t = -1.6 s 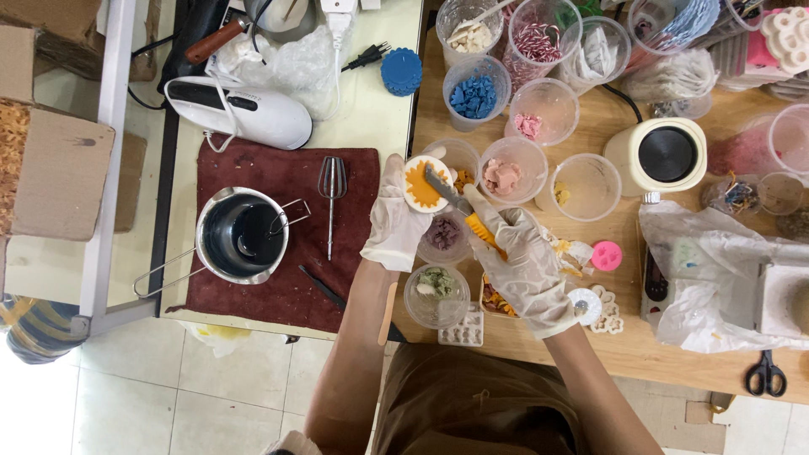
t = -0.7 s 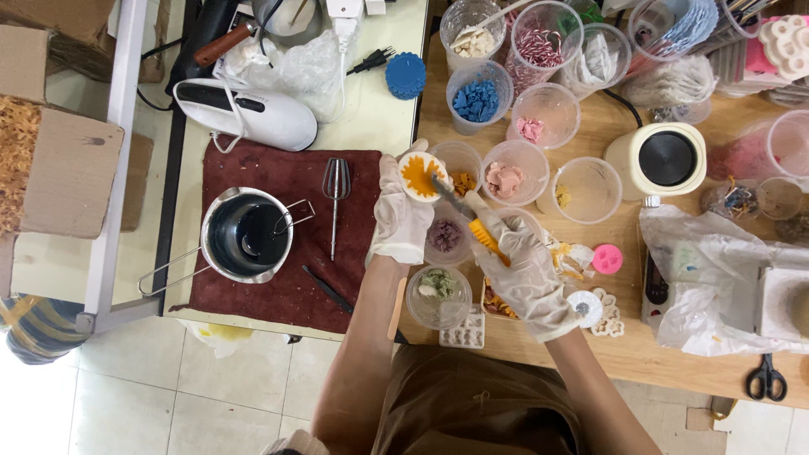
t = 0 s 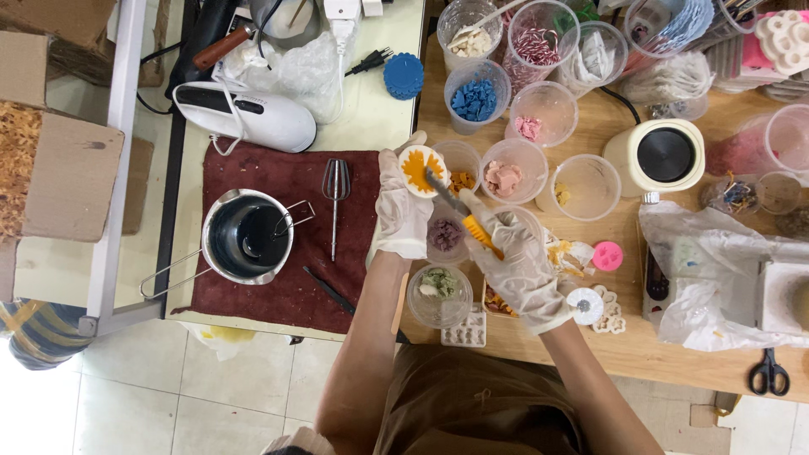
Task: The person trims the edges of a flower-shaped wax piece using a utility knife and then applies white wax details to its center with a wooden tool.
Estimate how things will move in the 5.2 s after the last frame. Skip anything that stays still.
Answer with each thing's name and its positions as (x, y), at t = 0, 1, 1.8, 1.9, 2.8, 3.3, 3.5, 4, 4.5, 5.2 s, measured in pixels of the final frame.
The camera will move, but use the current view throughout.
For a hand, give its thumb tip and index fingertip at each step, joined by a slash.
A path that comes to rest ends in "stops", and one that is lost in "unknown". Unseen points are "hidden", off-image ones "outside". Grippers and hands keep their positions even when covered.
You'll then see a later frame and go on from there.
yellow utility knife: (469, 221) (483, 201) (468, 215) (450, 222) (454, 218) (465, 214) (477, 206) (475, 208) (471, 212) (478, 208)
left hand: (385, 150)/(419, 137) (383, 153)/(422, 139) (382, 153)/(399, 133) (384, 155)/(399, 137) (386, 157)/(388, 144) (384, 159)/(394, 142) (385, 158)/(395, 141) (384, 158)/(396, 142) (383, 152)/(395, 135) (435, 162)/(418, 140)
right hand: (468, 248)/(465, 197) (479, 227)/(476, 173) (466, 235)/(467, 180) (454, 250)/(451, 194) (454, 246)/(453, 191) (463, 239)/(463, 189) (470, 225)/(478, 177) (472, 230)/(480, 183) (467, 235)/(476, 184) (478, 239)/(490, 183)

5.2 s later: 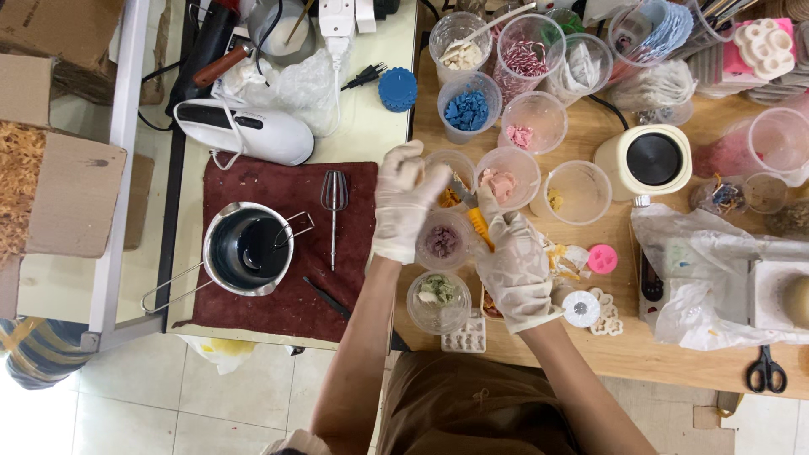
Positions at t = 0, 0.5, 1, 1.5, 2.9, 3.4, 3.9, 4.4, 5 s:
round white silicone mold: (426, 173) (435, 172) hidden hidden (401, 221) (475, 267) (542, 274) (566, 236) (560, 255)
orange flower-shaped wax piece: hidden hidden hidden hidden (401, 221) (475, 267) (541, 276) (563, 236) (559, 256)
yellow utility knife: (474, 214) (479, 224) (498, 231) (496, 250) (644, 315) (599, 263) (668, 389) stops
left hand: (431, 171)/(415, 150) (467, 181)/(425, 134) (449, 160)/(436, 139) (454, 164)/(442, 168) (380, 186)/(409, 182) (444, 233)/(496, 223) (517, 258)/(547, 234) (406, 139)/(409, 128) (541, 222)/(545, 209)
right hand: (474, 245)/(485, 190) (481, 245)/(490, 199) (503, 246)/(505, 212) (499, 237)/(491, 236) (640, 299)/(626, 297) (584, 280)/(611, 256) (560, 269)/(532, 259) (592, 234)/(574, 228) (563, 245)/(553, 227)

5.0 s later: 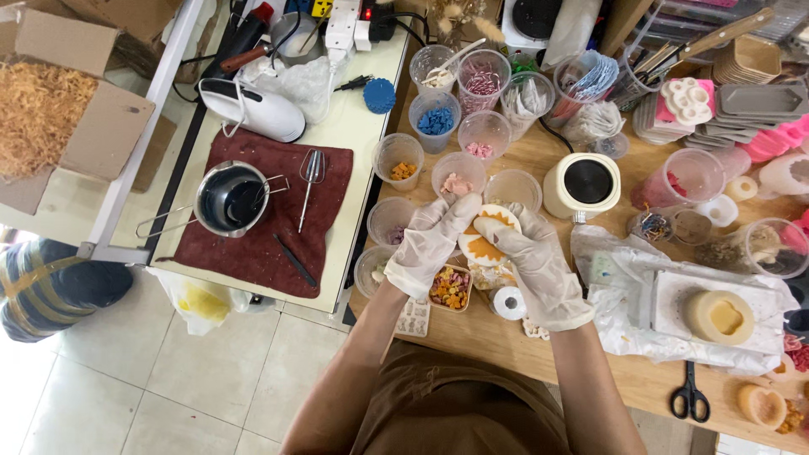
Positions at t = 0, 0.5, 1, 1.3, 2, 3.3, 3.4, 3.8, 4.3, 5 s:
orange flower-shaped wax piece: (487, 238) (489, 252) (492, 244) (488, 235) (483, 236) (488, 234) (483, 241) (483, 220) (486, 227) (479, 241)
left hand: (470, 204)/(479, 199) (475, 220)/(481, 232) (462, 239)/(476, 218) (458, 217)/(473, 213) (446, 218)/(455, 202) (450, 215)/(462, 210) (455, 230)/(465, 198) (447, 218)/(457, 210) (444, 220)/(459, 213) (449, 212)/(464, 209)
right hand: (488, 225)/(484, 213) (480, 241)/(478, 223) (489, 245)/(483, 225) (495, 238)/(490, 215) (488, 234)/(484, 206) (501, 241)/(480, 201) (487, 248)/(470, 199) (486, 235)/(483, 189) (501, 238)/(482, 189) (508, 230)/(494, 223)

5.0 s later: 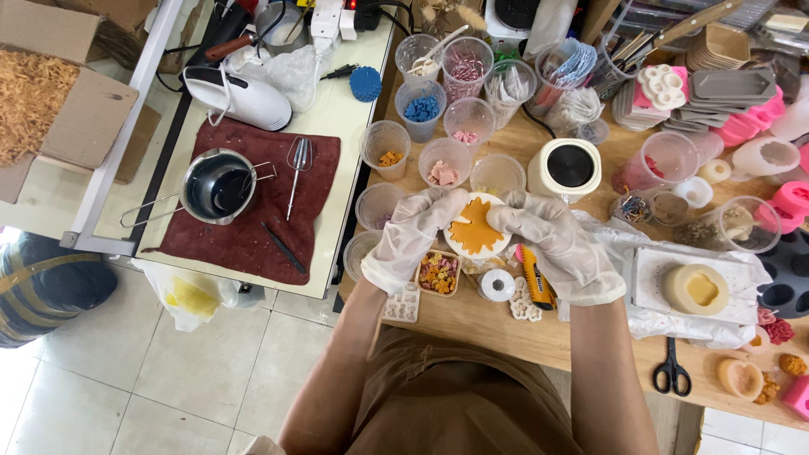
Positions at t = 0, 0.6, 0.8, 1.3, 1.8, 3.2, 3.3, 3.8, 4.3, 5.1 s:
round white silicone mold: (477, 225) (482, 220) (481, 216) (485, 211) (486, 209) (483, 228) (478, 238) (478, 225) (479, 224) (470, 229)
orange flower-shaped wax piece: (477, 226) (482, 220) (481, 216) (485, 211) (486, 209) (483, 228) (479, 238) (477, 225) (478, 225) (463, 231)
left hand: (447, 197)/(461, 196) (449, 201)/(463, 198) (448, 199)/(463, 200) (449, 189)/(463, 197) (451, 189)/(463, 195) (448, 236)/(458, 215) (444, 220)/(457, 227) (440, 214)/(460, 227) (439, 217)/(456, 221) (458, 237)/(445, 207)
right hand: (507, 214)/(492, 208) (527, 207)/(503, 206) (524, 199)/(504, 201) (543, 228)/(514, 205) (547, 228)/(520, 202) (516, 223)/(498, 222) (515, 227)/(500, 228) (521, 235)/(504, 218) (514, 237)/(504, 212) (495, 249)/(491, 222)

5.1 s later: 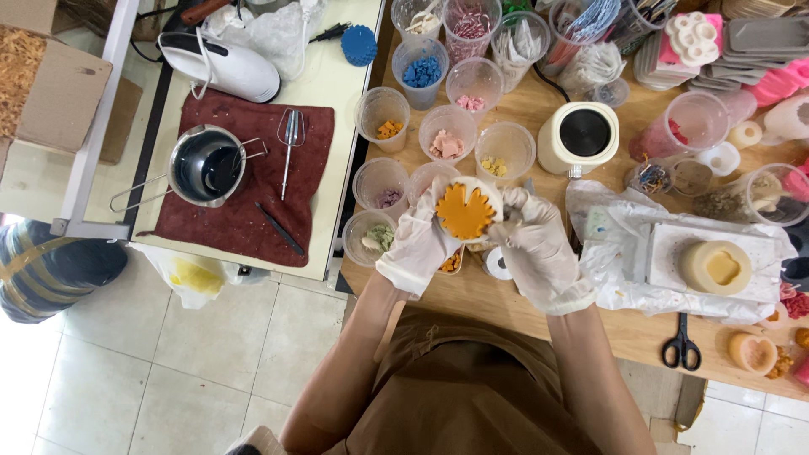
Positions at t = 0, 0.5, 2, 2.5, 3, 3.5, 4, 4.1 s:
round white silicone mold: (473, 209) (482, 203) (479, 203) (477, 197) (503, 183) (508, 195) (583, 242) (608, 260)
orange flower-shaped wax piece: (465, 211) (473, 205) hidden (463, 204) (493, 190) (492, 202) (511, 228) (489, 217)
left hand: (460, 216)/(446, 184) (444, 180)/(466, 178) (460, 180)/(482, 173) (454, 172)/(467, 168) (450, 185)/(462, 166) (472, 207)/(471, 193) (498, 235)/(497, 215) (479, 240)/(492, 215)
right hand: (498, 231)/(495, 202) (495, 219)/(495, 203) (458, 230)/(487, 201) (473, 219)/(485, 197) (525, 198)/(527, 186) (519, 226)/(530, 202) (592, 260)/(605, 243) (624, 263)/(630, 247)

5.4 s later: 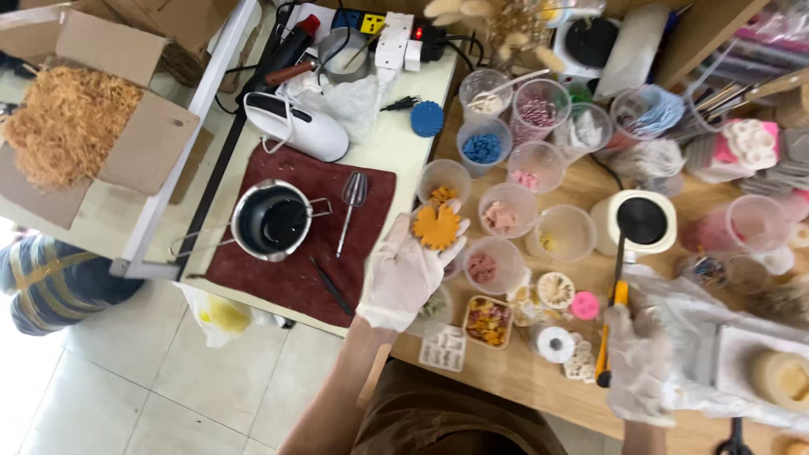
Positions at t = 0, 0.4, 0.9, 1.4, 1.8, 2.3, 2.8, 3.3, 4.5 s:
orange flower-shaped wax piece: (436, 226) (427, 188) stops
yellow utility knife: (617, 306) (452, 224) (442, 213) (448, 213) (446, 215) (448, 216) (460, 211) (447, 214) (445, 219)
left hand: (401, 225)/(433, 214) (404, 175)/(431, 167) (406, 174)/(423, 161) (407, 175)/(426, 166) (407, 178)/(425, 168) (408, 182)/(425, 171) (404, 178)/(420, 168) (392, 174)/(425, 167) (402, 168)/(430, 166)
right hand: (604, 302)/(621, 284) (454, 254)/(460, 196) (444, 241)/(446, 190) (448, 235)/(454, 190) (447, 238)/(454, 193) (448, 238)/(454, 194) (456, 229)/(463, 192) (445, 236)/(453, 195) (445, 242)/(449, 199)

